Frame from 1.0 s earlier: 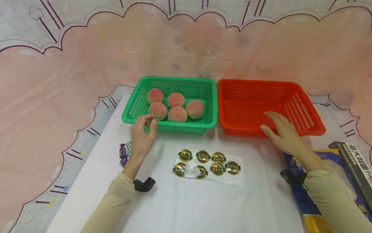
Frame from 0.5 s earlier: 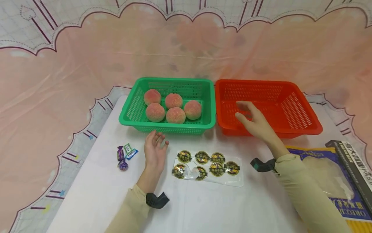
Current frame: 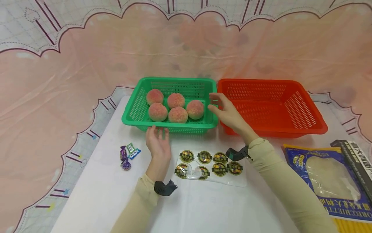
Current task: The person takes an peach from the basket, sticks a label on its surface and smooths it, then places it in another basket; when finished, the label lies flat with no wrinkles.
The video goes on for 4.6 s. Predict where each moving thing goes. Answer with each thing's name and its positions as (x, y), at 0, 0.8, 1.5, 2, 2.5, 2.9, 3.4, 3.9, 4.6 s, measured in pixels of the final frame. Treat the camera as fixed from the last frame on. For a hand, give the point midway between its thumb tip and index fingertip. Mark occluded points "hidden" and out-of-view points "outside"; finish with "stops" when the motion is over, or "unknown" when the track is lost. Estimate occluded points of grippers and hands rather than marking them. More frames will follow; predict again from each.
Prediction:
pink peach: (195, 109) (194, 109) (193, 106) (197, 105) (211, 118) (213, 137) (213, 142) stops
left hand: (150, 124) (149, 124) (151, 124) (151, 124) (151, 124) (152, 124) (172, 129) (197, 154) (196, 156)
right hand: (205, 100) (193, 103) (191, 99) (196, 98) (210, 114) (213, 134) (211, 139) (211, 135) (211, 136)

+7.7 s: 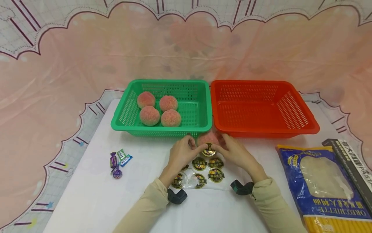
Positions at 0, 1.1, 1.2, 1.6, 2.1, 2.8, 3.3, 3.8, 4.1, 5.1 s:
pink peach: (208, 143) (207, 146) (206, 146) (206, 147) (206, 149) (205, 150) (211, 150) (213, 135) (217, 123) (245, 93)
round black and gold label: (209, 150) (208, 152) (208, 152) (206, 154) (206, 155) (208, 158) (212, 160) (215, 143) (219, 130) (251, 95)
left hand: (197, 146) (202, 144) (202, 144) (205, 146) (205, 147) (205, 146) (209, 147) (209, 130) (213, 117) (243, 86)
right hand: (210, 140) (206, 146) (206, 145) (204, 144) (205, 147) (227, 139) (268, 134) (276, 128) (284, 129) (280, 129)

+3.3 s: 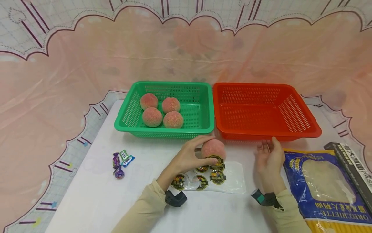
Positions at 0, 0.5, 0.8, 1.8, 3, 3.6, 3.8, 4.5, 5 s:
pink peach: (213, 151) (216, 137) (219, 125) (248, 95) (251, 102) stops
round black and gold label: (214, 161) (218, 144) (222, 132) (253, 98) (256, 106) (256, 109) (256, 108) stops
left hand: (211, 148) (212, 131) (216, 119) (245, 88) (248, 98) (249, 101) (249, 99) (238, 95) (213, 113)
right hand: (270, 137) (278, 131) (286, 132) (282, 131) stops

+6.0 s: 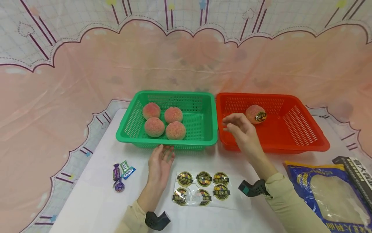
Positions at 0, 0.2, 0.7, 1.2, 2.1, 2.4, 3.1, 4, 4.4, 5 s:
pink peach: (176, 131) (176, 131) (176, 131) (175, 131) (192, 128) (206, 138) (213, 161) (213, 159) stops
left hand: (160, 145) (155, 142) (150, 143) (151, 143) (150, 141) (150, 141) (150, 141) (182, 169) (181, 174) (178, 173)
right hand: (223, 122) (202, 116) (176, 122) (170, 126) (191, 120) (206, 130) (213, 155) (214, 154) (219, 155) (222, 170)

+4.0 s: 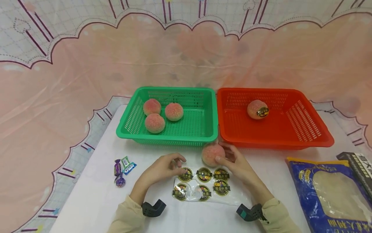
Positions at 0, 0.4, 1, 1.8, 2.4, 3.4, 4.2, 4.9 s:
round black and gold label: (185, 175) (185, 175) (182, 175) (197, 159) (214, 159) (212, 164) stops
left hand: (182, 166) (181, 170) (178, 170) (192, 155) (205, 154) (207, 149) stops
right hand: (214, 151) (219, 152) (222, 166) (212, 165) (213, 160) (211, 151) stops

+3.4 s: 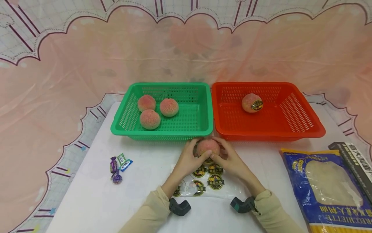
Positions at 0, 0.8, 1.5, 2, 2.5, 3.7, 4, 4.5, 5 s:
pink peach: (208, 150) (208, 149) (209, 150) (209, 152) (210, 154) (210, 139) (218, 118) (228, 94) (234, 97)
round black and gold label: (208, 159) (208, 155) (209, 157) (208, 160) (211, 162) (208, 147) (220, 124) (233, 96) (239, 99)
left hand: (203, 144) (203, 147) (202, 146) (205, 148) (208, 151) (205, 134) (213, 113) (225, 87) (231, 92)
right hand: (207, 146) (209, 146) (209, 148) (208, 153) (211, 153) (271, 134) (275, 134) stops

